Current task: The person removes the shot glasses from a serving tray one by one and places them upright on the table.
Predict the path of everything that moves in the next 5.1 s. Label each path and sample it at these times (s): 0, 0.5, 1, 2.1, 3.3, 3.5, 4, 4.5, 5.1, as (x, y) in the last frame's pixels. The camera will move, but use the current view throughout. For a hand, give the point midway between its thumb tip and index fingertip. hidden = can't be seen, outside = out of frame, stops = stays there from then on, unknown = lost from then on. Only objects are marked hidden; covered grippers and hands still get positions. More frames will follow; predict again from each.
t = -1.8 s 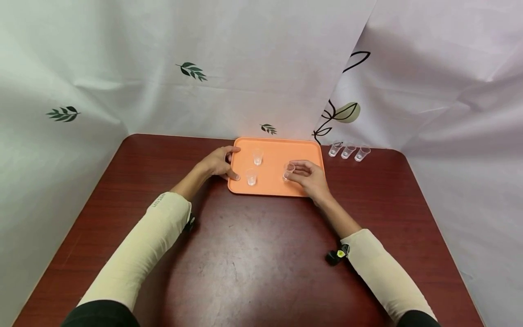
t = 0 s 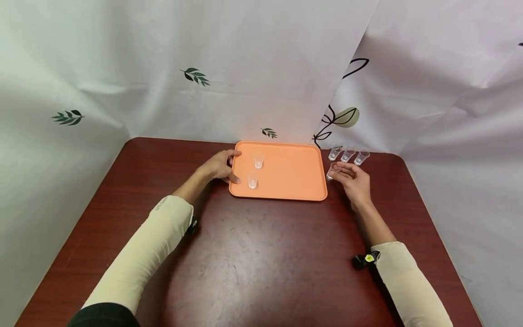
right hand: (331, 168) (335, 164) (336, 162) (341, 174) (300, 177) (292, 177) (272, 177) (254, 179) (247, 178)

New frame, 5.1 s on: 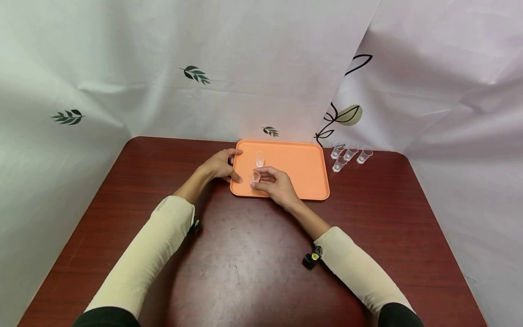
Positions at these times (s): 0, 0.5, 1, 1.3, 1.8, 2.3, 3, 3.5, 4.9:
clear shot glass: (255, 180) (262, 180) (277, 181) (288, 181) (303, 180) (317, 178) (335, 176) (348, 176) (349, 166)
right hand: (248, 178) (255, 178) (272, 178) (283, 177) (300, 177) (316, 174) (334, 172) (347, 172) (351, 162)

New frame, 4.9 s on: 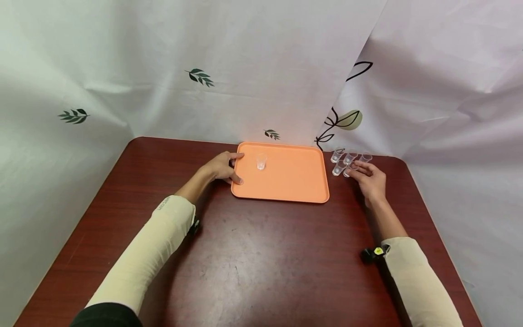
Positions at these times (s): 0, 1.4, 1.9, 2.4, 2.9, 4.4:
clear shot glass: (261, 163) (261, 163) (261, 163) (261, 163) (261, 163) (277, 173)
right hand: (350, 166) (335, 179) (303, 174) (280, 168) (266, 164) (271, 172)

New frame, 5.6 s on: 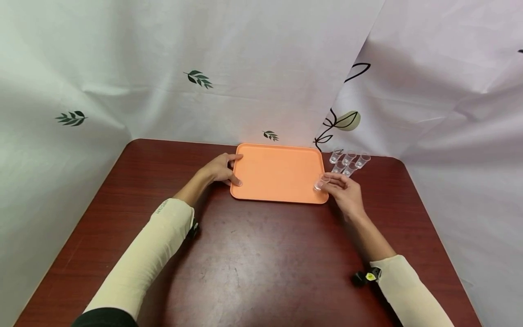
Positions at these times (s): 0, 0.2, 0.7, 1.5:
clear shot glass: (321, 183) (331, 184) (352, 184) (362, 176)
right hand: (319, 179) (329, 181) (354, 181) (364, 173)

